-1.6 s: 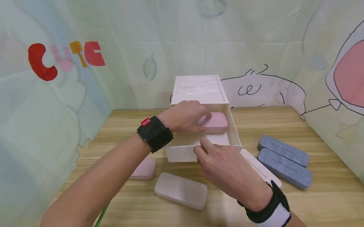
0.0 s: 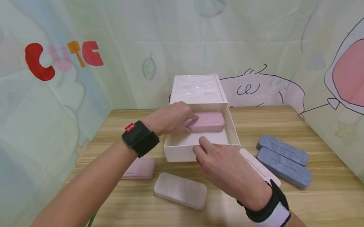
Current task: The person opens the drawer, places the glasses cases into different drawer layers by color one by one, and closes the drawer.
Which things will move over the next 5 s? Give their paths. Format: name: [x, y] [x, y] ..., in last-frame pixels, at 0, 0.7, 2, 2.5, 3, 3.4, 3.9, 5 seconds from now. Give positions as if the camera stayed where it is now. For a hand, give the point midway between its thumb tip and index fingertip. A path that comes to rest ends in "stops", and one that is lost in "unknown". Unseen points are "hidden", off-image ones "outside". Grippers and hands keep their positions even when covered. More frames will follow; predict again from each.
left hand: [186, 128] [184, 125] [176, 115] [157, 120] [144, 135] [139, 146] [136, 164] [133, 168]

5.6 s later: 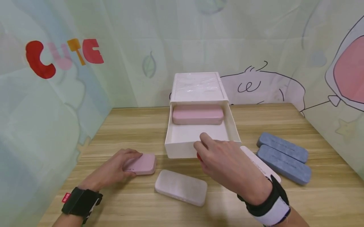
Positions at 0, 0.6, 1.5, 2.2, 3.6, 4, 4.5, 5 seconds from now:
pink glasses case: [133, 164] [136, 160] [135, 154] [135, 147] [137, 137] [139, 133] [145, 128] [153, 127]
left hand: [133, 163] [135, 159] [134, 153] [133, 147] [135, 137] [136, 133] [143, 128] [149, 126]

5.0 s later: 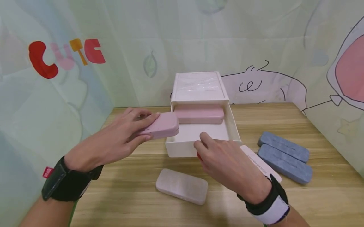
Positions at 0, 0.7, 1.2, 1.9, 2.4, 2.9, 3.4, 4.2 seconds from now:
pink glasses case: [154, 126] [163, 122] [173, 120] [187, 118] [196, 118] [203, 122] [207, 125] [205, 127]
left hand: [150, 126] [160, 123] [170, 121] [184, 119] [193, 119] [201, 123] [203, 127] [201, 130]

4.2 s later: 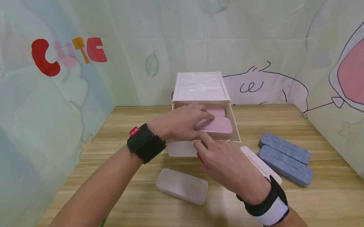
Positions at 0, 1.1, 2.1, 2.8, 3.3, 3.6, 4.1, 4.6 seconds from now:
pink glasses case: [208, 111] [208, 111] [208, 111] [208, 111] [208, 111] [199, 111] stops
left hand: [202, 130] [203, 131] [199, 125] [167, 95] [169, 96] stops

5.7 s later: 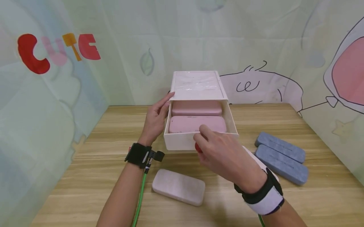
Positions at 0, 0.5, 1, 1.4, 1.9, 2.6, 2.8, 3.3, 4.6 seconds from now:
pink glasses case: [198, 125] [198, 124] [197, 122] [197, 122] [197, 121] [197, 119] [197, 119] [197, 118] [197, 115]
white drawer with red knob: [200, 127] [200, 126] [200, 125] [200, 124] [200, 123] [200, 122] [200, 122] [200, 121] [200, 119]
right hand: [194, 146] [193, 145] [193, 143] [193, 142] [193, 142] [193, 140] [193, 139] [192, 138] [192, 135]

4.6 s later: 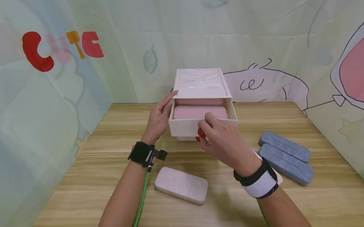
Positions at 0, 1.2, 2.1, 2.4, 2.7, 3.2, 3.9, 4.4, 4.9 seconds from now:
pink glasses case: [200, 113] [200, 111] [201, 109] [201, 109] [201, 108] [200, 106] [200, 105] stops
white drawer with red knob: [203, 117] [203, 116] [203, 115] [203, 114] [203, 114] [204, 113] [203, 111] stops
right hand: [195, 134] [195, 131] [196, 129] [196, 129] [197, 128] [196, 126] [195, 124] [194, 122] [194, 120]

